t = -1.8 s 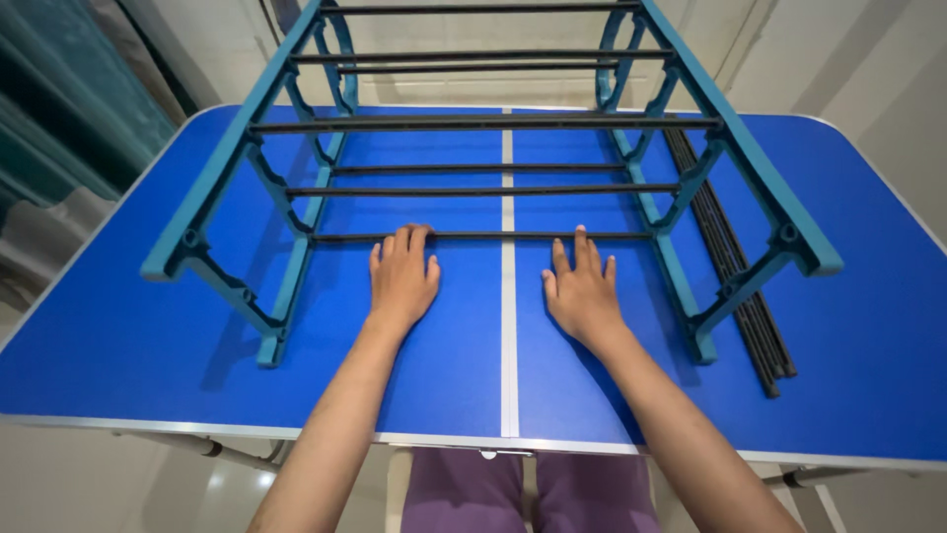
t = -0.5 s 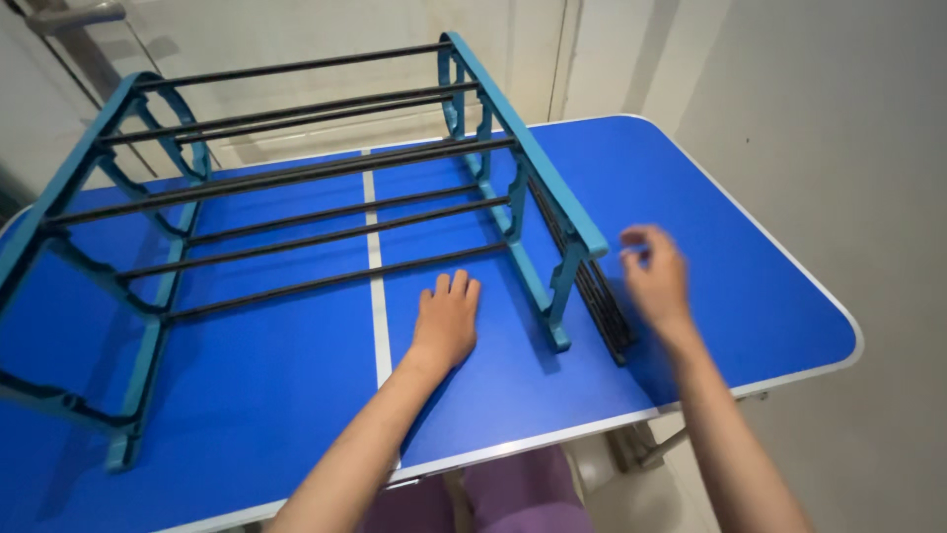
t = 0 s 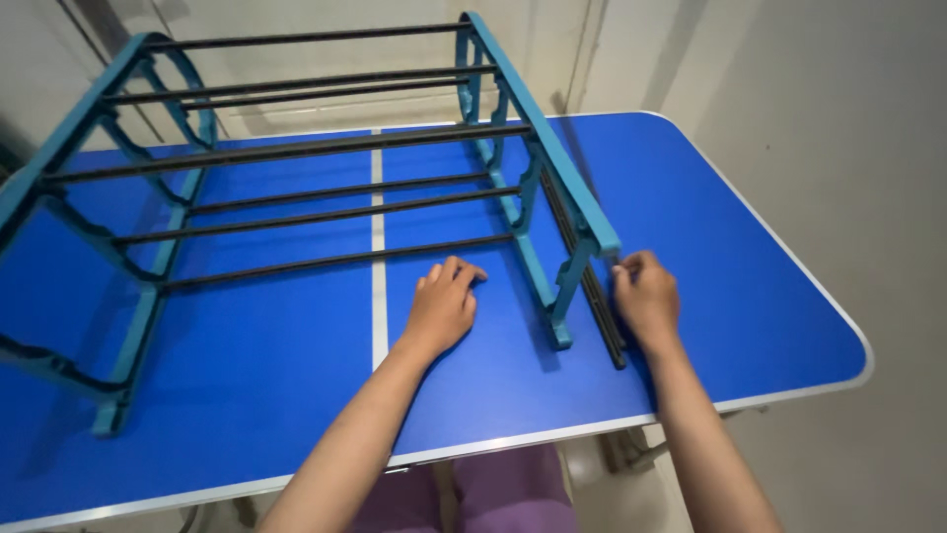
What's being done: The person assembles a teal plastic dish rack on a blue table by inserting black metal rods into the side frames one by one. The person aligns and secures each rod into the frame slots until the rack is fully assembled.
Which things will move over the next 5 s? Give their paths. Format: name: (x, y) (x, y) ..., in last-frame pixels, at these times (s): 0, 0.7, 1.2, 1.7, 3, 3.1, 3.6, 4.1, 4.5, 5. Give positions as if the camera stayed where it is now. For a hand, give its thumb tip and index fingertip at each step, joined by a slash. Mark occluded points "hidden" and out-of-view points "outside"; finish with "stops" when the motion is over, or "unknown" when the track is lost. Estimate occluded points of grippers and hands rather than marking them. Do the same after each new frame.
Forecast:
black metal rod: (598, 215) (673, 142) (615, 220) (308, 273) (375, 289) (379, 286) (392, 278) (392, 263) (390, 265) (386, 270)
left hand: (469, 296)/(482, 278) (481, 310)/(492, 283) (381, 321)/(390, 301) (220, 311)/(203, 279) (184, 308)/(182, 296) (187, 302)/(185, 299) (225, 319)/(184, 285) (250, 293)/(213, 262) (244, 293)/(215, 255) (140, 342)/(155, 342)
right hand: (617, 266)/(626, 264) (666, 246)/(670, 224) (628, 237)/(621, 204) (450, 294)/(431, 282) (477, 288)/(469, 283) (469, 288)/(466, 281) (465, 273)/(471, 269) (457, 259)/(459, 254) (447, 260)/(462, 261) (440, 264)/(456, 265)

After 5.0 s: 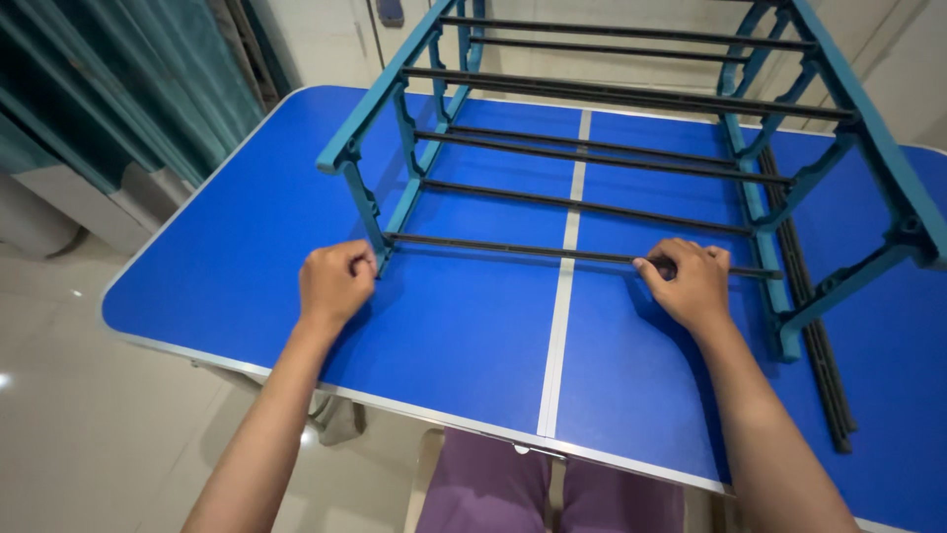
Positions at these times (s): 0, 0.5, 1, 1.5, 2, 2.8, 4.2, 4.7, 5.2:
black metal rod: (580, 255) (575, 261) (577, 261) (577, 260) (572, 273) (571, 280) (558, 290) stops
left hand: (362, 260)/(372, 263) (379, 261)/(370, 233) (379, 262)/(372, 234) (383, 259)/(369, 236) (384, 250)/(363, 236) (503, 279)/(512, 271) (714, 317)/(767, 308) (706, 329)/(748, 312) (717, 317)/(737, 312)
right hand: (636, 264)/(653, 270) (634, 267)/(649, 269) (634, 267)/(649, 270) (632, 265)/(648, 267) (628, 281)/(636, 274) (816, 332)/(812, 325) (764, 336)/(787, 320) (761, 338)/(786, 319) (755, 337)/(794, 319)

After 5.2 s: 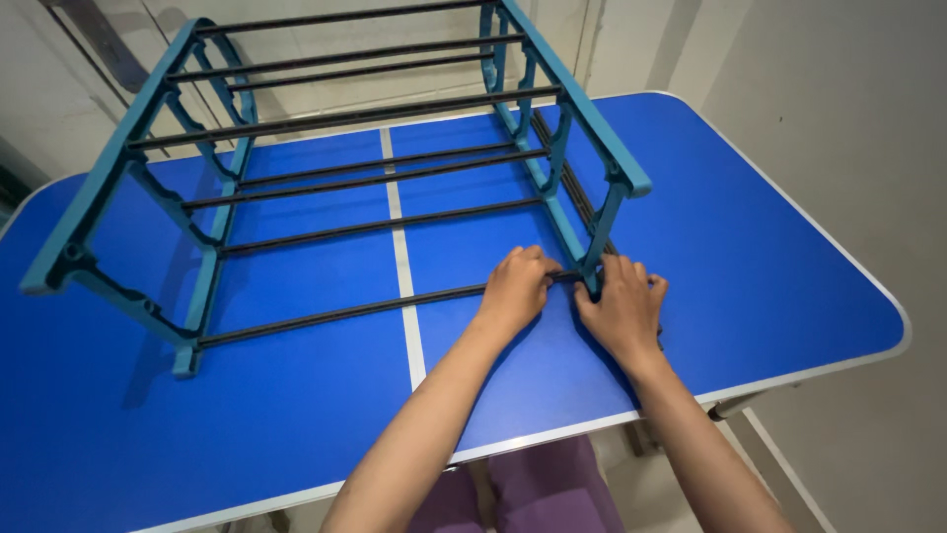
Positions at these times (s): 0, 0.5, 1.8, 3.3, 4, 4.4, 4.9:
black metal rod: (586, 213) (586, 213) (600, 218) (644, 157) (448, 296) (414, 281) (411, 277)
left hand: (545, 280)/(559, 271) (549, 278)/(554, 269) (539, 272)/(537, 265) (508, 234)/(512, 224) (264, 277)/(240, 253) (196, 315)/(145, 298) (205, 304)/(155, 294)
right hand: (579, 287)/(601, 262) (573, 274)/(596, 258) (622, 278)/(624, 261) (601, 274)/(607, 265) (546, 291)/(540, 280) (536, 270)/(531, 268) (533, 264)/(531, 270)

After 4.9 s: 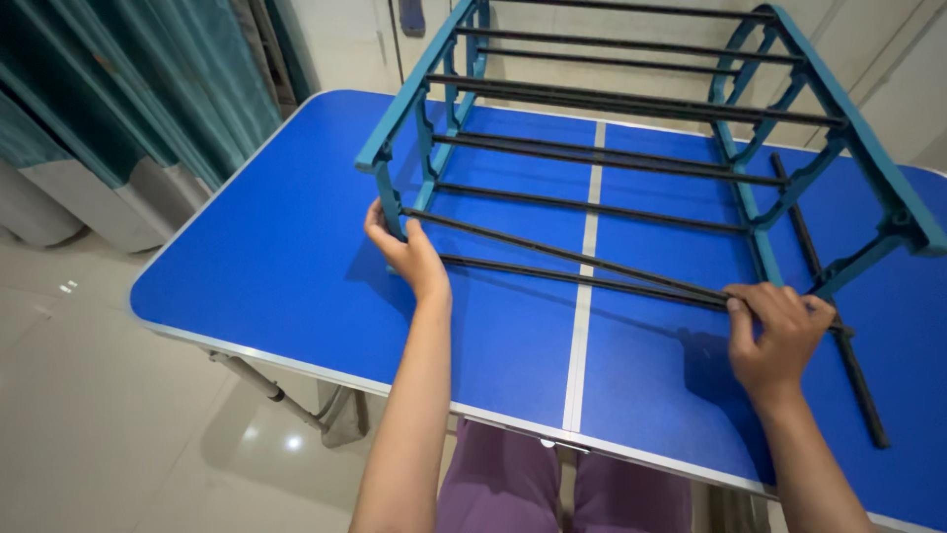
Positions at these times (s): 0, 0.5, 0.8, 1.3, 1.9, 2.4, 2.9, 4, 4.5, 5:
left hand: (412, 224)/(381, 202) (415, 218)/(381, 199) (413, 216)/(381, 199) (408, 215)/(385, 201) (405, 212)/(380, 199) (556, 259)/(566, 243) (556, 253)/(568, 247) stops
right hand: (734, 300)/(729, 304) (729, 305)/(725, 302) (731, 305)/(726, 302) (730, 305)/(726, 303) (726, 314)/(718, 302) (780, 310)/(779, 298) (827, 303)/(834, 279) (807, 301)/(806, 282) (782, 297)/(796, 284) (798, 298)/(825, 290)

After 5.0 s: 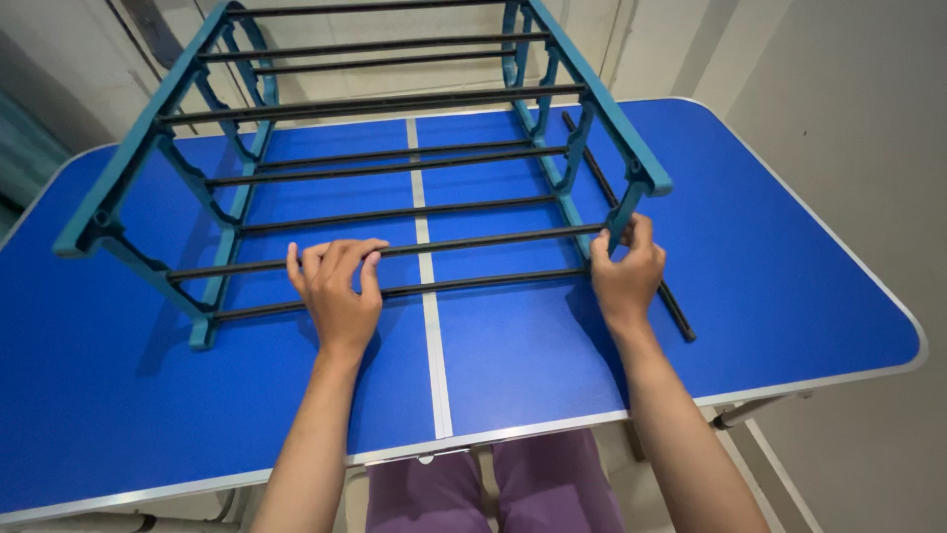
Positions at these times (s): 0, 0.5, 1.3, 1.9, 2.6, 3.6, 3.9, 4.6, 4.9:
black metal rod: (621, 218) (621, 218) (610, 216) (640, 128) (382, 256) (379, 255) (401, 240) (413, 226) (407, 227)
left hand: (375, 254)/(385, 248) (378, 254)/(387, 247) (380, 256)/(387, 246) (383, 257)/(392, 246) (382, 272)/(393, 244) (236, 269)/(268, 261) (256, 269)/(287, 257) (258, 263)/(290, 251) (261, 263)/(292, 252)
right hand: (602, 231)/(619, 218) (602, 227)/(616, 218) (618, 266)/(626, 236) (664, 245)/(670, 222) (506, 238)/(528, 252) (515, 231)/(525, 218) (538, 220)/(550, 183) (568, 221)/(585, 175) (659, 192)/(676, 153)

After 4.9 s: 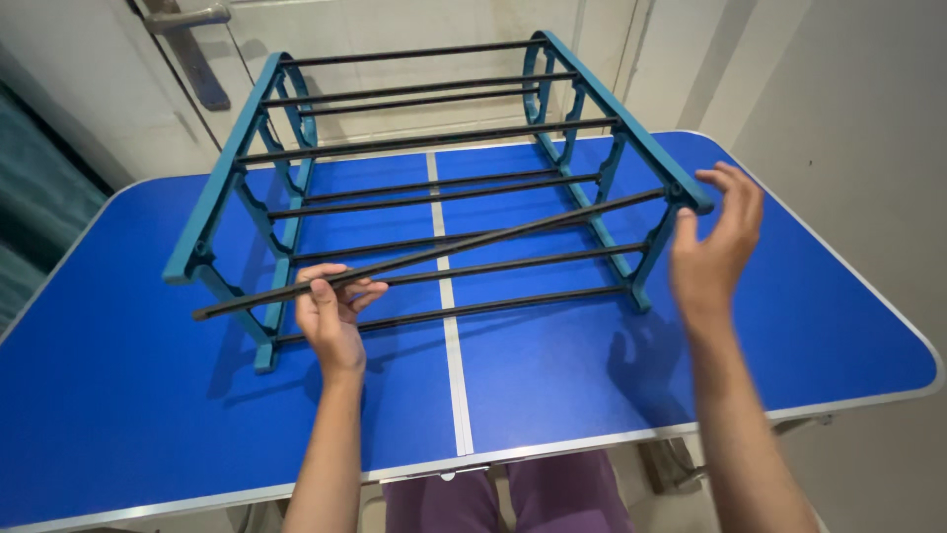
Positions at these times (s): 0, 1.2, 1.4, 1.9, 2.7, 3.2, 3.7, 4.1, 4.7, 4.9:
black metal rod: (448, 247) (448, 246) (445, 247) (438, 245) (426, 246) (429, 242) (425, 245) (423, 246) (426, 238) (444, 235)
left hand: (314, 280)/(340, 271) (312, 278)/(337, 267) (306, 279)/(334, 268) (310, 279)/(335, 265) (304, 271)/(333, 258) (301, 270)/(330, 258) (296, 273)/(326, 261) (305, 274)/(329, 260) (304, 259)/(334, 247) (320, 257)/(348, 247)
right hand: (682, 215)/(697, 179) (691, 208)/(696, 179) (675, 198)/(699, 184) (666, 192)/(693, 177) (666, 193)/(690, 182) (669, 206)/(684, 176) (671, 208)/(683, 171) (666, 203)/(683, 174) (672, 196)/(690, 181) (682, 195)/(697, 179)

